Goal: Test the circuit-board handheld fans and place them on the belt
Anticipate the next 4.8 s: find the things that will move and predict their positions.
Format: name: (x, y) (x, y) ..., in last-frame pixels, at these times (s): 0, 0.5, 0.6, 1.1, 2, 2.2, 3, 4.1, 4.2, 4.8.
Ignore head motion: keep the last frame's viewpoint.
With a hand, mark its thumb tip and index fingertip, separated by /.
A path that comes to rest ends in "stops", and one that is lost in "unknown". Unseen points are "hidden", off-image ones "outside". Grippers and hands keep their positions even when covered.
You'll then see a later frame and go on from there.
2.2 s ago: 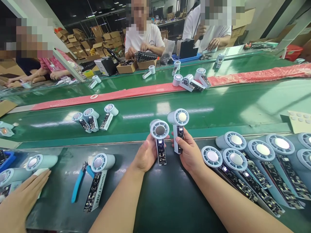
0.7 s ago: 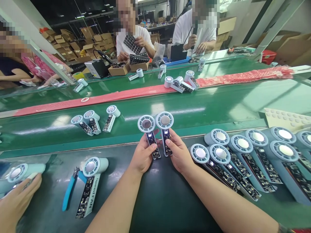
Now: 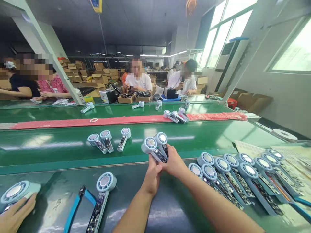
light blue circuit-board fan: (154, 150) (153, 116) stops
light blue circuit-board fan: (163, 144) (157, 114) (156, 114) (156, 114) (159, 114) stops
light blue circuit-board fan: (124, 138) (124, 138) (124, 138) (124, 138) (136, 138) (141, 139) (181, 148) (180, 147) (181, 147) (178, 150)
light blue circuit-board fan: (107, 140) (107, 140) (107, 140) (107, 140) (107, 140) (118, 137) (159, 150) (159, 150) (158, 150) (157, 147)
left hand: (161, 161)/(158, 146) (164, 169)/(167, 160) (163, 169)/(167, 161) (162, 167)/(167, 160) (156, 159)/(161, 157) (134, 140)/(133, 144) (164, 156)/(161, 151) (170, 160)/(161, 152) (173, 163)/(161, 152) (175, 161)/(164, 148)
right hand: (159, 161)/(163, 146) (155, 121)/(160, 116) (154, 120)/(159, 113) (157, 124)/(155, 118) (132, 142)/(138, 144) (136, 138)/(137, 141) (173, 155)/(168, 144) (171, 155)/(166, 147) (172, 157)/(164, 146) (228, 219)/(219, 200)

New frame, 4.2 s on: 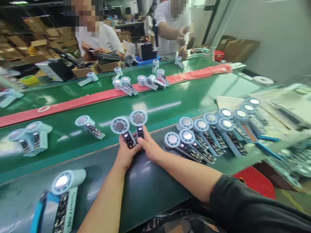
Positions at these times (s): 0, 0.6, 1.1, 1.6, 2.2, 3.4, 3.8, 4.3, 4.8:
light blue circuit-board fan: (139, 126) (137, 132) (137, 131) (138, 132) (137, 132) (134, 126) (131, 127) (130, 131) (132, 129)
light blue circuit-board fan: (124, 131) (121, 130) (123, 130) (123, 130) (123, 130) (119, 128) stops
left hand: (141, 143)/(129, 132) (141, 141)/(132, 128) (140, 140)/(133, 130) (140, 139)/(133, 129) (140, 141)/(133, 131) (137, 138)/(130, 128) stops
right hand: (135, 138)/(132, 125) (199, 176)/(192, 162) (193, 177)/(186, 160) (203, 174)/(197, 158) (209, 169)/(203, 150) (200, 174)/(198, 157) (198, 172)/(194, 152) (208, 173)/(202, 156) (205, 174)/(197, 156)

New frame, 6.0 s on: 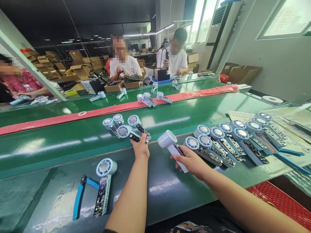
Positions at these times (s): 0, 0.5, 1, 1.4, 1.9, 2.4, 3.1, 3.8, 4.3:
light blue circuit-board fan: (138, 126) (148, 124) (171, 144) (185, 154) (187, 156) (189, 157) stops
light blue circuit-board fan: (128, 133) (137, 131) (156, 140) (171, 154) (151, 144) (158, 106) (154, 105) (156, 105) (159, 104)
light blue circuit-board fan: (173, 149) (173, 142) (205, 161) (235, 168) (218, 143) (188, 91) (182, 83) (181, 88) (186, 82)
left hand: (145, 133)/(136, 134) (154, 136)/(142, 132) (170, 151)/(160, 147) (184, 166)/(174, 162) (163, 152)/(155, 145) (168, 114)/(160, 110) (163, 111)/(159, 108) (165, 112)/(159, 107) (167, 114)/(165, 105)
right hand: (172, 154)/(171, 153) (178, 153)/(175, 143) (195, 166)/(188, 156) (213, 170)/(202, 156) (199, 150)/(187, 139) (181, 107)/(177, 98) (174, 109)/(175, 94) (175, 110)/(175, 97) (180, 106)/(179, 93)

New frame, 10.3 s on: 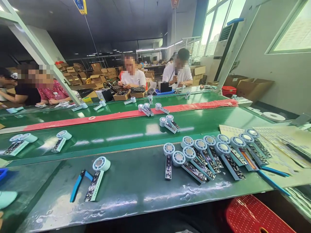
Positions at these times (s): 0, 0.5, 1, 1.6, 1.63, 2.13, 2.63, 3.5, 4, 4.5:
light blue circuit-board fan: hidden hidden (136, 146) (149, 138) (150, 138) (148, 139) (148, 139) (185, 110) (165, 106) (166, 107)
light blue circuit-board fan: hidden hidden (184, 134) (159, 133) (160, 133) (160, 135) (160, 135) (195, 108) (170, 105) (172, 107)
light blue circuit-board fan: (167, 125) (167, 125) (167, 125) (167, 125) (167, 125) (167, 125) (167, 125) (167, 125) (167, 125) (179, 110)
light blue circuit-board fan: (173, 122) (173, 122) (173, 122) (173, 122) (173, 122) (173, 122) (173, 122) hidden hidden (186, 114)

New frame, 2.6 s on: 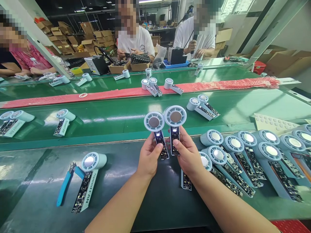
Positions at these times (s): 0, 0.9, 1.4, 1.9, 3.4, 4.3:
light blue circuit-board fan: (157, 133) (228, 87) (179, 81) (180, 85) stops
light blue circuit-board fan: (175, 127) (245, 84) (186, 81) (187, 85) stops
light blue circuit-board fan: (200, 108) (200, 108) (200, 108) (222, 87) (152, 136) (159, 136)
light blue circuit-board fan: (207, 105) hidden hidden (215, 95) (174, 132) (176, 130)
left hand: (162, 143)/(158, 130) (191, 156)/(185, 135) unknown
right hand: (173, 139)/(174, 124) (221, 107)/(222, 95) (184, 85)/(187, 84) (207, 111)/(211, 107) (175, 142)/(175, 131) (176, 142)/(175, 131)

